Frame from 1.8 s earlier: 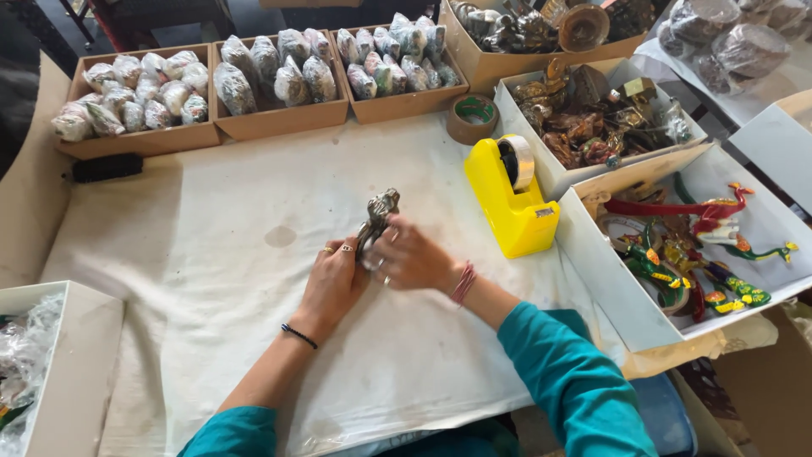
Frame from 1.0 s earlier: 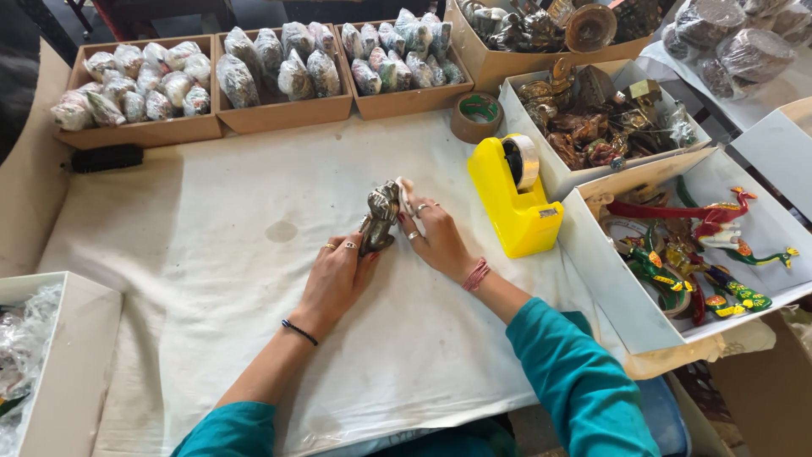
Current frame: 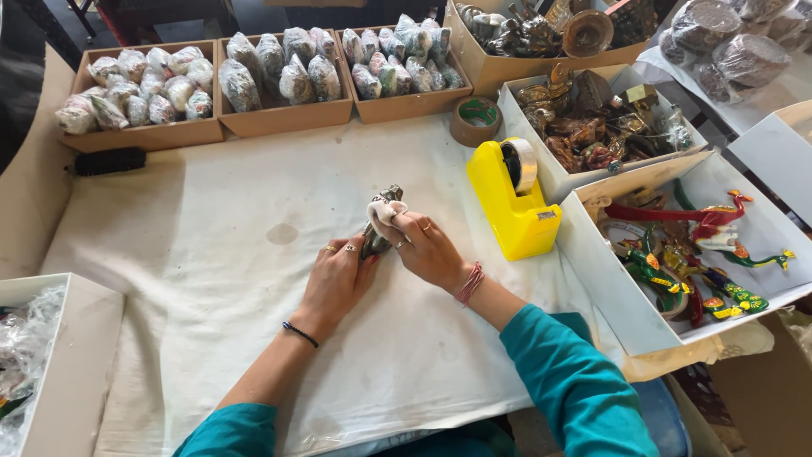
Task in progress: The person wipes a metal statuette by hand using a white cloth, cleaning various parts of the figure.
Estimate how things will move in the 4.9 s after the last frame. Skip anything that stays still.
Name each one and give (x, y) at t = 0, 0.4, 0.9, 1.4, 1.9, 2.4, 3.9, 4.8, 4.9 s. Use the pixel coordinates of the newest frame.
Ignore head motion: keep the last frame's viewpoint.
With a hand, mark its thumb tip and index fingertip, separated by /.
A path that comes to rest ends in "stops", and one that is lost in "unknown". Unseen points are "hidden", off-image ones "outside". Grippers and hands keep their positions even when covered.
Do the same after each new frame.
metal statuette: (378, 225) (389, 218) (396, 215) (401, 221) (382, 236) (382, 227) (376, 237) (358, 232) (361, 235)
white cloth: (384, 216) (380, 250) (401, 245) (421, 240) (376, 209) (394, 188) (378, 201) (376, 249) (383, 245)
left hand: (373, 259)/(366, 237) (379, 269)/(368, 236) (418, 235)/(373, 190) (431, 229)/(409, 202) (404, 238)/(388, 201) (382, 224)/(364, 189) (384, 237)/(368, 184) (352, 216)/(347, 196) (347, 215)/(346, 193)
right hand: (398, 234)/(377, 217) (394, 270)/(384, 257) (417, 258)/(415, 247) (431, 235)/(428, 230) (409, 234)/(382, 210) (424, 210)/(408, 191) (396, 238)/(382, 206) (385, 266)/(380, 258) (391, 262)/(386, 241)

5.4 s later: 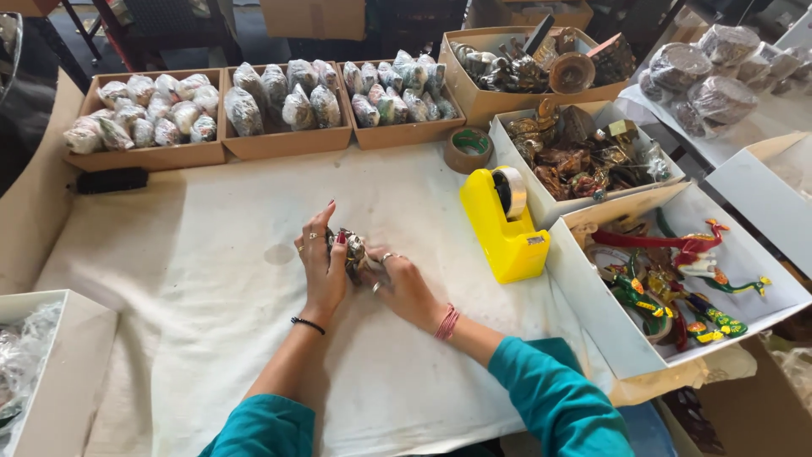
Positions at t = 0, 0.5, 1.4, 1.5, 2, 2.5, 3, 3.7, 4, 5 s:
metal statuette: (351, 253) (339, 252) (347, 250) (347, 250) (354, 251) (351, 257) (349, 284) (366, 259) (344, 259) (350, 261)
white cloth: (373, 263) (378, 243) (354, 281) (355, 282) (364, 234) (369, 259) (345, 245) (371, 225) (354, 227) (376, 246)
left hand: (340, 246)/(333, 206) (295, 231)/(304, 212) (325, 225)/(330, 217) (325, 226)/(330, 217) (350, 234)/(328, 208) (337, 233)/(324, 211) (340, 235)/(366, 216) (385, 265)/(362, 236) (352, 258)/(350, 232) (343, 265)/(351, 243)
right hand: (365, 278)/(367, 254) (389, 265)/(382, 249) (371, 302)/(359, 292) (372, 300)/(367, 297) (375, 261)/(369, 239) (373, 281)/(370, 270) (379, 270)/(353, 246) (397, 250)/(386, 216) (391, 270)/(363, 235) (384, 251)/(377, 235)

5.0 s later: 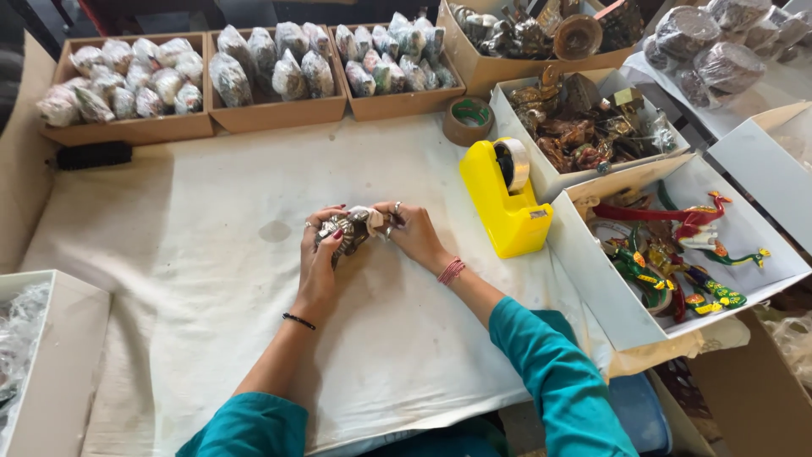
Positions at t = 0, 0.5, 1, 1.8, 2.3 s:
white cloth: (369, 218) (373, 222) (404, 189) (387, 204) (447, 174)
left hand: (336, 238)/(343, 215) (341, 239)/(351, 218) (334, 229)/(345, 210) (333, 225)/(343, 203) (300, 216)/(322, 199)
right hand: (378, 223)/(370, 207) (383, 229)/(372, 212) (409, 201)/(406, 189) (406, 217)/(400, 208) (383, 223)/(390, 190)

